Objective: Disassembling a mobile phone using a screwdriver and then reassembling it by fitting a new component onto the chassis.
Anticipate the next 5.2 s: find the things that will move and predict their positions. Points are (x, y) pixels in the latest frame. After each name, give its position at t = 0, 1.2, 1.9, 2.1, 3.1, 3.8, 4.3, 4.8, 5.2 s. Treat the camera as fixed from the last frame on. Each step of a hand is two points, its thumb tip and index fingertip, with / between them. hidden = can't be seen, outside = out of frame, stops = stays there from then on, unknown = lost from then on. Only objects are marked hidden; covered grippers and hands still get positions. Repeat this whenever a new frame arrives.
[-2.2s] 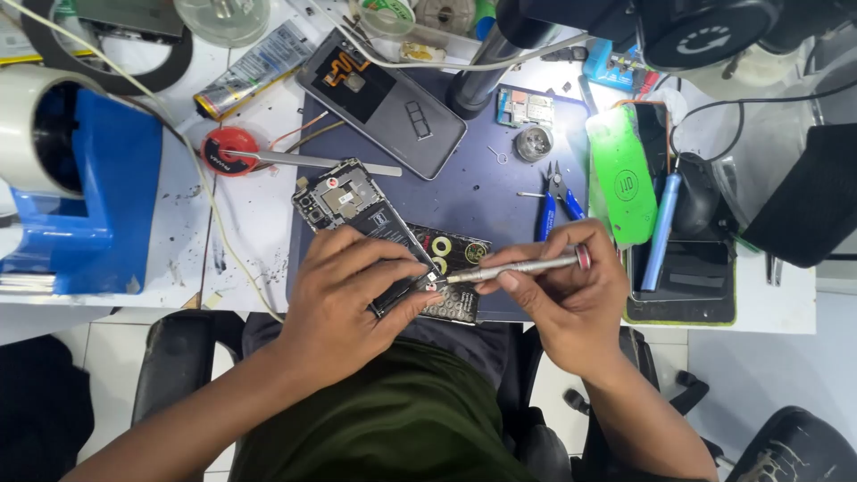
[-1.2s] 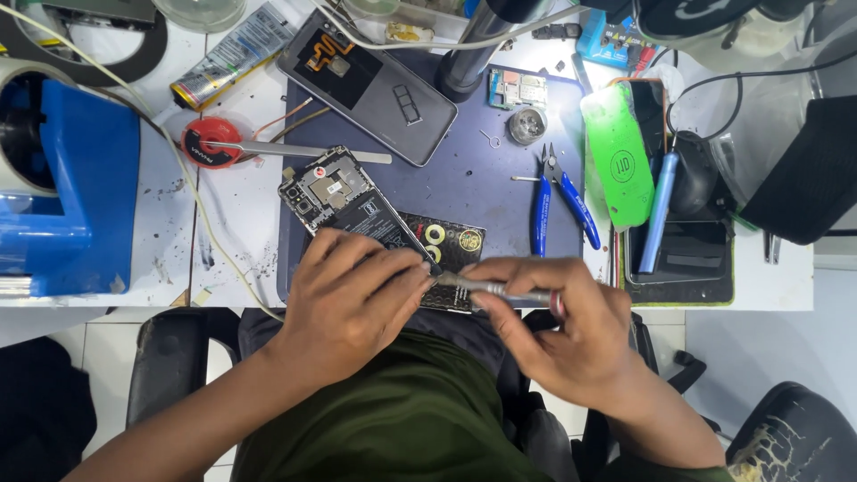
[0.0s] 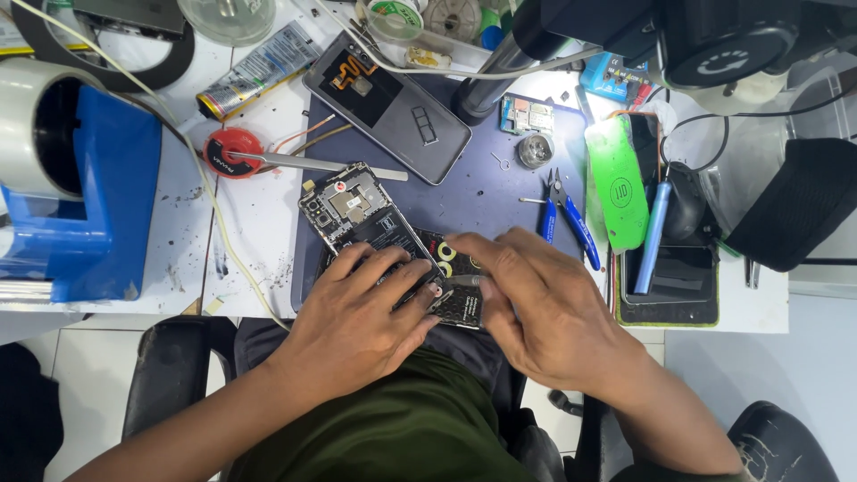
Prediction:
silver screwdriver with red cap: (469, 280) (547, 200) (530, 173) stops
phone chassis with black battery: (371, 233) (381, 252) (381, 252) (381, 252) (380, 255) (451, 265) (439, 281) (432, 283) (428, 283)
lavender phone back cover: (387, 107) (387, 107) (382, 111) (382, 111) (514, 167) (495, 231) (456, 249) (447, 252) (445, 255)
left hand: (439, 319)/(430, 286) (391, 221)/(371, 209) (310, 75)/(302, 75) (315, 85)/(303, 77) (340, 330)/(385, 187) (430, 263)/(401, 217) (414, 300)/(391, 267) stops
right hand: (488, 278)/(454, 239) (545, 204)/(545, 199) (421, 152)/(432, 149) (415, 167)/(429, 159) (540, 214)/(532, 155) (541, 284)/(509, 222) (496, 303)/(469, 238) (484, 311)/(464, 240) (480, 313)/(461, 243)

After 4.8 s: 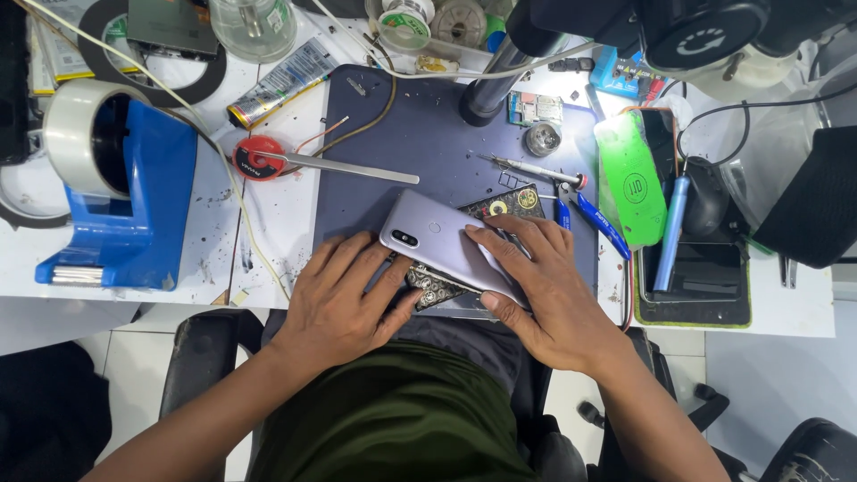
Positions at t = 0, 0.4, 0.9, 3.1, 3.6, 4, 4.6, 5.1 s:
lavender phone back cover: (453, 242) (450, 246) (446, 247) hidden (478, 244) (495, 242) (489, 243) (480, 243)
left hand: (419, 289)/(405, 261) (419, 287)/(405, 262) (419, 286)/(406, 262) (412, 288)/(426, 255) (419, 296)/(419, 260) (418, 292)/(422, 257) (419, 294)/(421, 257) (419, 289)/(422, 264)
right hand: (488, 297)/(470, 231) (485, 300)/(467, 234) (482, 299)/(464, 234) (448, 257)/(411, 205) (508, 289)/(489, 221) (515, 288)/(494, 218) (514, 288)/(493, 217) (500, 289)/(483, 212)

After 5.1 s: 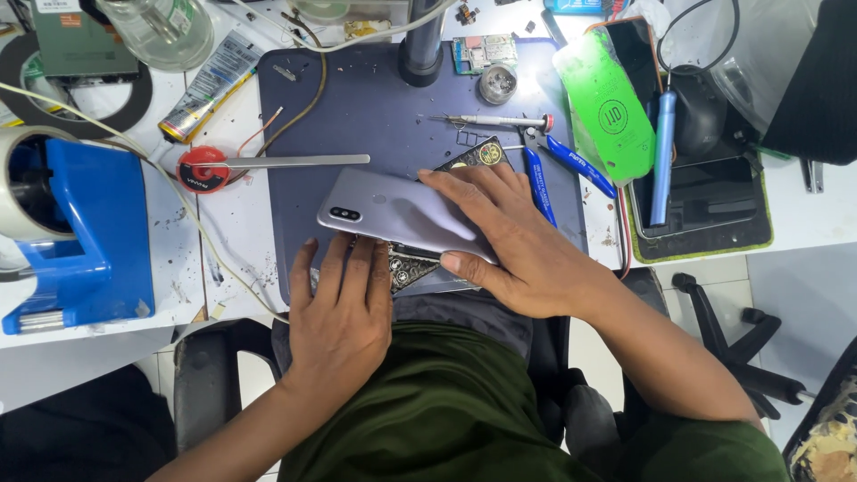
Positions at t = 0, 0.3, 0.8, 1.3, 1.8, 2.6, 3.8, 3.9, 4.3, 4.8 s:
phone chassis with black battery: (408, 250) (410, 247) (407, 244) (399, 244) (394, 242) (398, 241) (401, 248) (403, 255) (411, 230) (394, 175)
lavender phone back cover: (404, 213) (414, 206) (419, 196) (413, 190) (411, 189) (422, 189) (416, 204) (415, 217) (415, 208) (402, 157)
left hand: (379, 271)/(381, 243) (387, 275)/(382, 240) (380, 275)/(375, 240) (378, 274)/(369, 245) (377, 270)/(358, 240) (384, 274)/(362, 247) (338, 255)/(338, 243) (330, 248)/(327, 238) (323, 235)/(296, 205) (398, 188)/(383, 136)
right hand: (448, 258)/(424, 177) (449, 254)/(427, 179) (407, 281)/(388, 242) (393, 288)/(370, 231) (399, 292)/(371, 231) (401, 276)/(387, 242) (446, 258)/(435, 177) (445, 276)/(430, 192) (448, 270)/(428, 169) (413, 229)/(418, 145)

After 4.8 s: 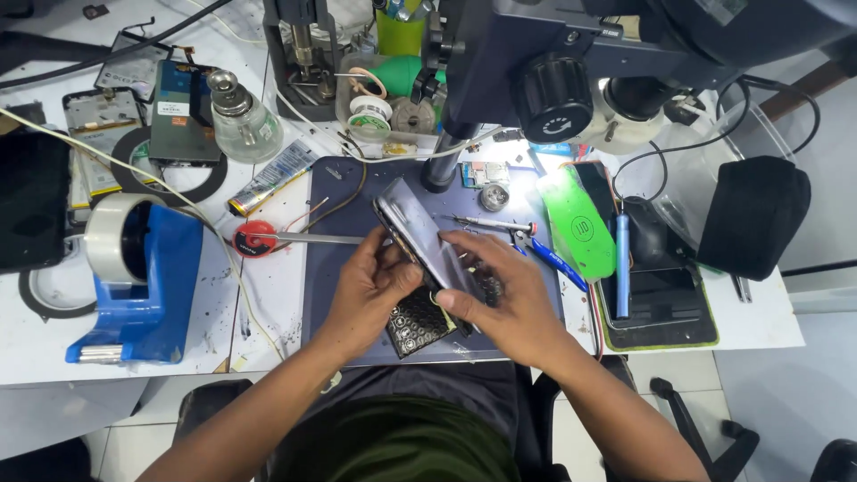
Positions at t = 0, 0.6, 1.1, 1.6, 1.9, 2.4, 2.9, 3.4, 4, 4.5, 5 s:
phone chassis with black battery: (418, 254) (415, 256) (397, 249) (390, 246) (389, 248) (389, 250) (393, 256) (393, 258) (391, 257) (391, 257) (383, 252)
lavender phone back cover: (426, 241) (421, 245) (396, 237) (393, 236) (392, 239) (389, 241) (411, 221) (421, 221) (422, 220) (423, 221) (383, 241)
left hand: (418, 265)/(407, 224) (425, 269)/(405, 221) (411, 259)/(387, 220) (401, 255)/(373, 221) (399, 254)/(371, 221) (393, 250)/(367, 220) (384, 253)/(365, 222) (378, 270)/(363, 230) (374, 268)/(364, 229) (370, 270)/(363, 235) (387, 256)/(365, 218)
right hand: (435, 295)/(441, 234) (432, 298)/(426, 246) (433, 291)/(420, 258) (434, 287)/(434, 259) (430, 288)/(428, 254) (431, 285)/(436, 257) (484, 245)/(458, 233) (500, 241)/(467, 229) (498, 243)/(467, 226) (501, 242)/(467, 227) (454, 292)/(427, 264)

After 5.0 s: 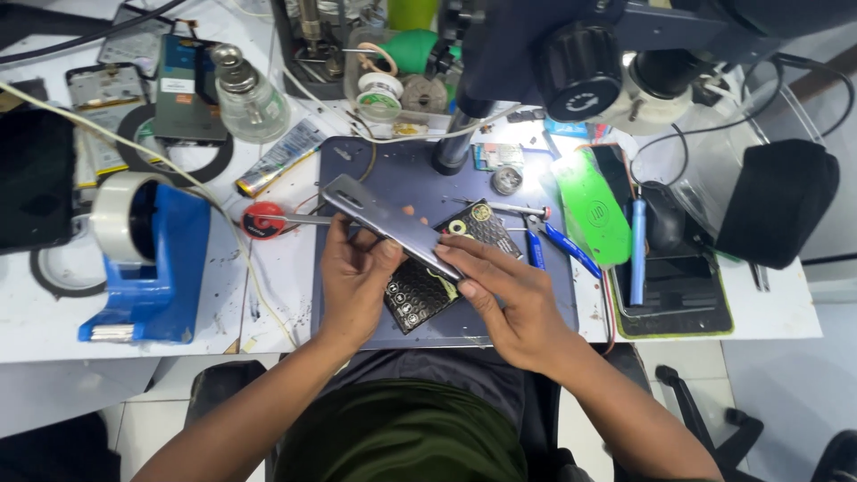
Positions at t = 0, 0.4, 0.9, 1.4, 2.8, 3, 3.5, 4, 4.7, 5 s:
phone chassis with black battery: (391, 237) (388, 237) (391, 240) (387, 236) (410, 265) (412, 267) (423, 274) (434, 265) (451, 254) (442, 264)
lavender phone back cover: (391, 225) (390, 225) (393, 229) (387, 226) (411, 257) (413, 259) (424, 266) (434, 256) (452, 243) (442, 258)
left hand: (395, 241)/(373, 202) (396, 240)/(373, 206) (393, 238)/(368, 206) (394, 239)/(369, 208) (392, 268)/(399, 248) (391, 266)/(400, 249) (415, 279)/(417, 251) (425, 267)/(434, 239) (416, 268)/(422, 244) (430, 265)/(441, 251)
right hand: (465, 278)/(437, 249) (465, 279)/(437, 253) (444, 298)/(437, 254) (437, 278)/(428, 248) (442, 270)/(435, 248) (440, 274)/(434, 246) (443, 275)/(441, 259) (455, 266)/(445, 249) (481, 260)/(500, 215) (462, 261)/(456, 259)

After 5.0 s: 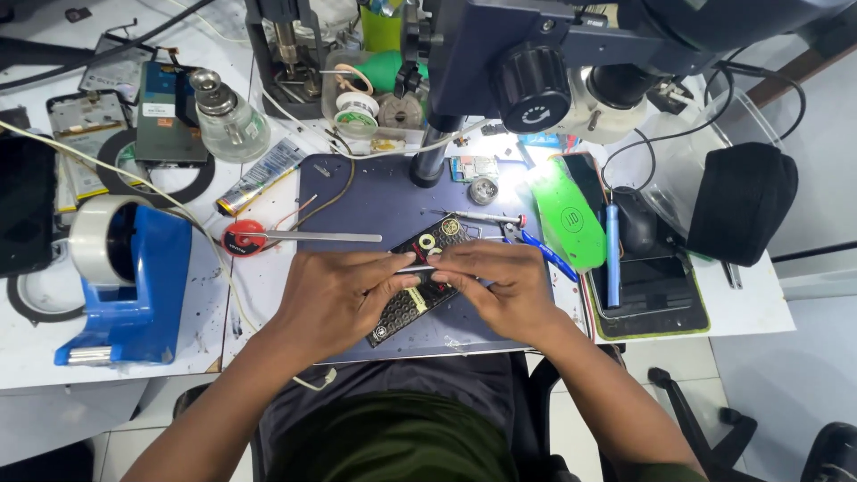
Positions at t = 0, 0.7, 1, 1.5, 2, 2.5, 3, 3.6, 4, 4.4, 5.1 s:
phone chassis with black battery: (416, 273) (392, 270) (385, 273) (366, 269) (394, 260) (408, 272) (413, 262) (399, 273) (415, 273) (416, 270) (447, 260)
lavender phone back cover: (416, 268) (392, 264) (385, 267) (365, 264) (387, 241) (405, 265) (413, 251) (399, 267) (415, 269) (416, 265) (448, 253)
left hand: (405, 275)/(416, 261) (384, 271)/(390, 264) (379, 274)/(385, 267) (362, 267)/(373, 257) (370, 263)/(364, 242) (405, 274)/(404, 252) (377, 264)/(371, 245) (388, 276)/(394, 257) (407, 274)/(415, 269) (401, 273)/(409, 266) (421, 260)/(427, 260)
right hand: (436, 270)/(430, 268) (408, 265)/(402, 261) (407, 267)/(399, 264) (386, 266)/(380, 265) (418, 262)/(420, 245) (426, 265)/(418, 255) (444, 274)/(452, 242) (433, 269)/(426, 261) (425, 268)/(423, 264) (426, 278)/(426, 249) (459, 260)/(456, 246)

